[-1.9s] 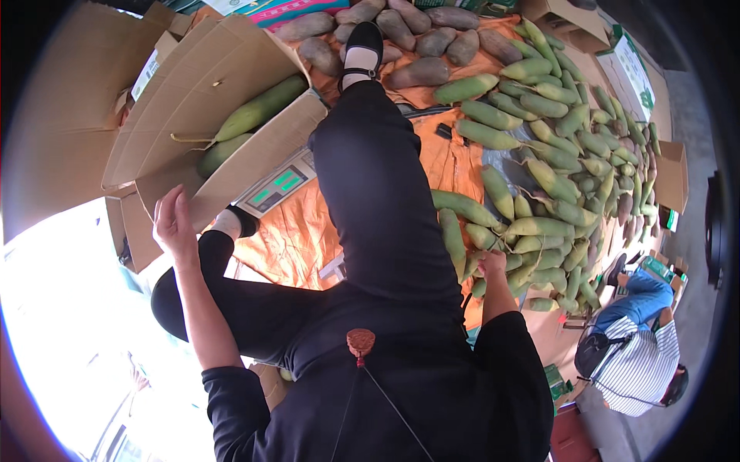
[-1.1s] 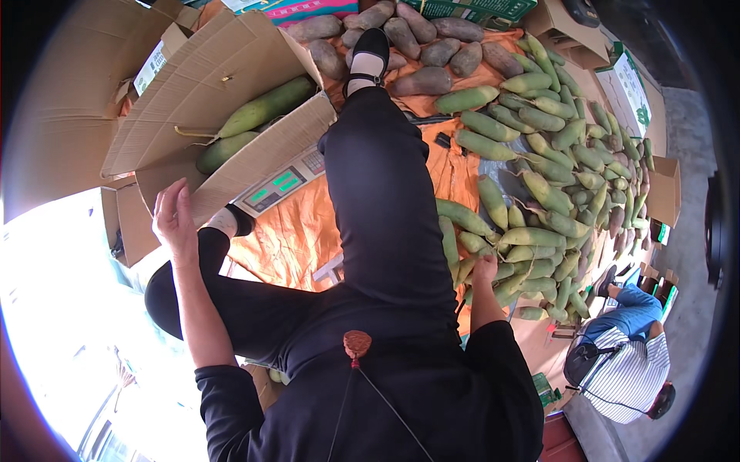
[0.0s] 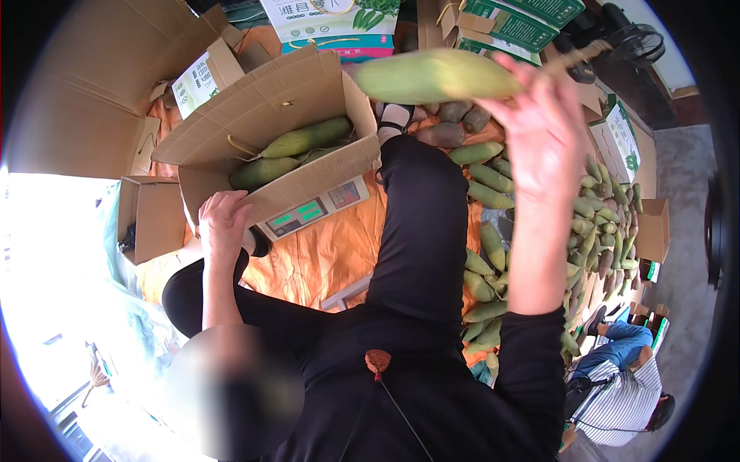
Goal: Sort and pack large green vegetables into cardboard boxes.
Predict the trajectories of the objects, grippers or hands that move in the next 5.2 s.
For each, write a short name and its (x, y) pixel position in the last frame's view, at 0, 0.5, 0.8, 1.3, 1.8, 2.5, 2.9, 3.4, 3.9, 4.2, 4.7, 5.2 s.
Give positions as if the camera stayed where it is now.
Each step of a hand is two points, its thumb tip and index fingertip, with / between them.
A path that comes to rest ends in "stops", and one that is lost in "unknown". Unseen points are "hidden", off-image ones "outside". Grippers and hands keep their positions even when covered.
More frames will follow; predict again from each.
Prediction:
open cardboard radish box: (275, 141) (275, 141) (275, 141) (275, 141) (275, 147) (252, 140) (156, 234) (227, 362) (235, 380) stops
green and white radish box: hidden hidden hidden hidden hidden (286, 380) (286, 380) (286, 380) (286, 380) (286, 380) (275, 411) (280, 425)
large green radish: (437, 77) (284, 170) (284, 170) (284, 170) (284, 170) (284, 170) (284, 170) hidden hidden hidden hidden hidden
left hand: (247, 209)/(242, 194) (240, 202)/(235, 192) (221, 193)/(215, 183) (187, 194)/(164, 197) (190, 191)/(176, 207) (177, 207)/(179, 209) (130, 303)/(132, 298) (216, 410)/(218, 409) (217, 406)/(218, 407) (292, 340)/(288, 338) (320, 370)/(304, 360) (323, 355)/(326, 356)
right hand: (551, 78)/(538, 71) (356, 74)/(356, 68) (372, 73)/(379, 68) (363, 89)/(383, 88) (350, 113)/(373, 113) (340, 84)/(350, 86) (174, 155)/(194, 142) (227, 328)/(230, 324) (174, 310)/(181, 312) (170, 234)/(178, 239) (301, 133)/(300, 141) (298, 160)/(298, 166)

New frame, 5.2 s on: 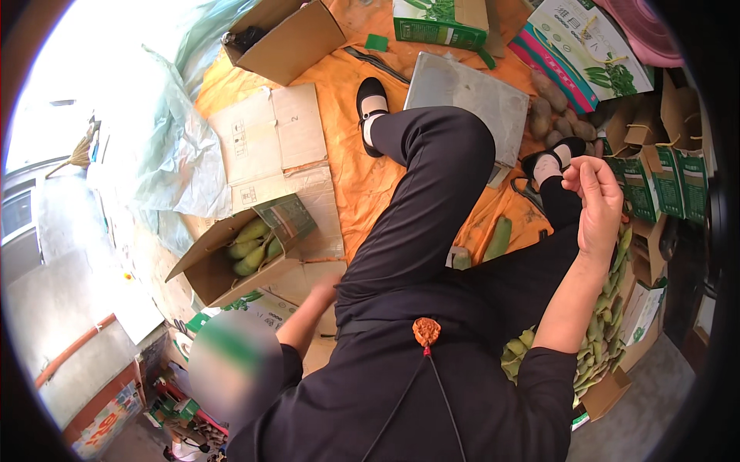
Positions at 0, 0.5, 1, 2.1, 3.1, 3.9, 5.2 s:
green and white box with yellow handles: (689, 167) (689, 167) (689, 167) (689, 167) (699, 159) (711, 236) (557, 93)
left hand: (344, 281)/(343, 282) (294, 234)/(277, 205) (297, 312)/(293, 302) (351, 74)/(355, 66) (495, 139)/(499, 129) (490, 129)/(495, 120) (442, 77)/(438, 77)
right hand: (588, 163)/(574, 161) (613, 201)/(603, 195) (586, 183)/(576, 180) (630, 196)/(628, 197) (686, 185)/(685, 187) unknown

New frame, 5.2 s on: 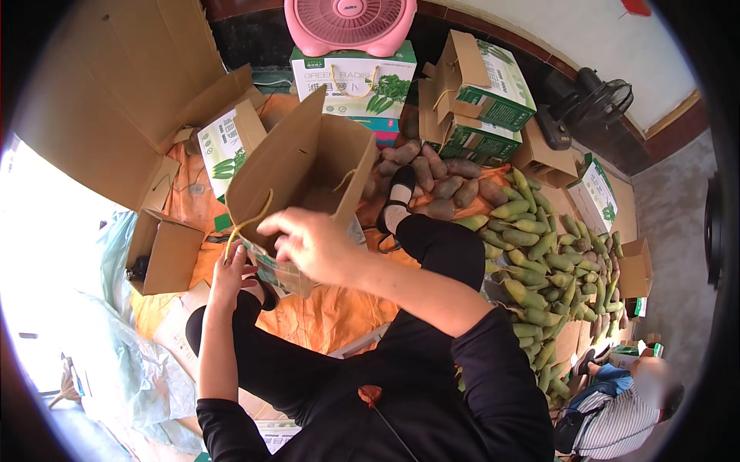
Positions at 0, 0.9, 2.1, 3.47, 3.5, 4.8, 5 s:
green and white box with yellow handles: (303, 191) (305, 198) (323, 203) (292, 215) (291, 217) (307, 207) (298, 212)
large green radish: hidden hidden (447, 317) (330, 190) (320, 196) (349, 207) (349, 207)
large green radish: hidden hidden (477, 334) (477, 334) (477, 334) (467, 321) (461, 332)
left hand: (240, 246)/(245, 243) (249, 254)/(240, 228) (286, 259)/(290, 229) (286, 260)/(279, 252) (285, 260)/(278, 252) (291, 260)/(286, 255) (288, 263)/(284, 258)
right hand: (284, 243)/(266, 229) (327, 235)/(328, 232) (438, 336)/(447, 328) (315, 181)/(340, 163) (306, 187)/(331, 171) (440, 313)/(438, 309) (447, 308)/(450, 296)

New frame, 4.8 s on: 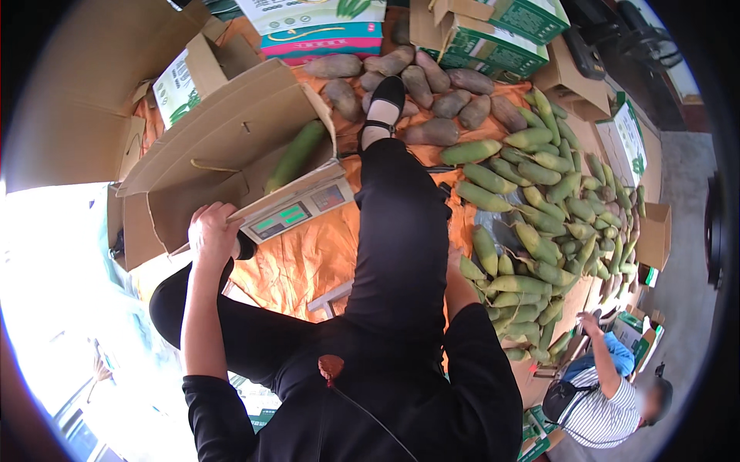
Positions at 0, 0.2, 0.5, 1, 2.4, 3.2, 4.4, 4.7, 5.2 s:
large green radish: (468, 268) (459, 284) (489, 177) (143, 176) hidden (248, 200) stops
large green radish: hidden hidden hidden hidden (394, 242) hidden (238, 179) (254, 167) (254, 167)
right hand: (439, 253)/(438, 248) (446, 250)/(450, 236) (489, 183)/(508, 162) (182, 191)/(164, 141) (404, 280)/(416, 271) (421, 245)/(431, 237) (236, 190)/(230, 165) (345, 102)/(347, 73) (426, 291)/(435, 274)

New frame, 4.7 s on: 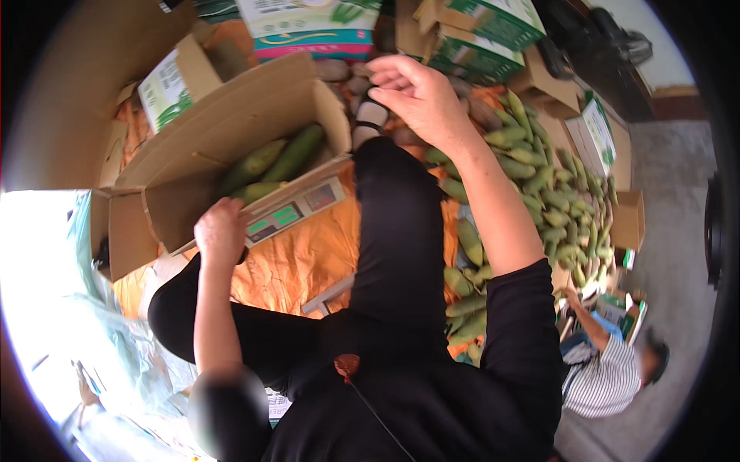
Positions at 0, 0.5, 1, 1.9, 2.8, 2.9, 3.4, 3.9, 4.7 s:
large green radish: (432, 282) (432, 282) (442, 244) (460, 134) (290, 168) stops
large green radish: (469, 241) (469, 241) (469, 241) (469, 241) (469, 241) (469, 241) (469, 241) (468, 238) (466, 201)
right hand: (373, 95)/(375, 69) (421, 284)/(429, 268) (403, 280)/(408, 263) (455, 150)/(480, 115) (333, 118)/(331, 87) (418, 116)/(419, 97) (454, 262)/(461, 256) (458, 248)/(473, 225) (457, 214)/(468, 193)

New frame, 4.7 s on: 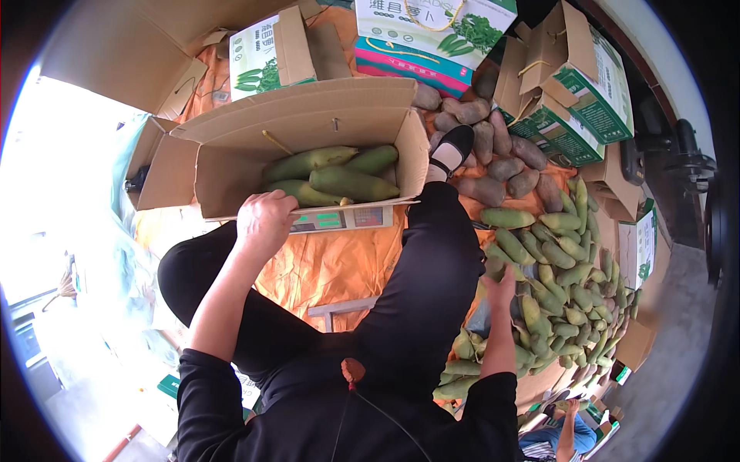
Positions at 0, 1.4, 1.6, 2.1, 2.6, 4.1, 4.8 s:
large green radish: (497, 268) (277, 176) stops
large green radish: (464, 344) (464, 344) (464, 344) (464, 344) hidden (540, 174) (353, 159)
left hand: (294, 215)/(291, 212) (293, 214)/(291, 212) (298, 214)/(296, 208) (286, 213)/(283, 201) (290, 212)/(288, 206) (269, 225)/(264, 205) (267, 222)/(260, 204)
right hand: (484, 277)/(502, 261) (388, 137)/(386, 99) (501, 217)/(507, 202) (471, 339)/(478, 333) (460, 338)/(464, 328) (571, 213)/(608, 143) (340, 150)/(342, 114)

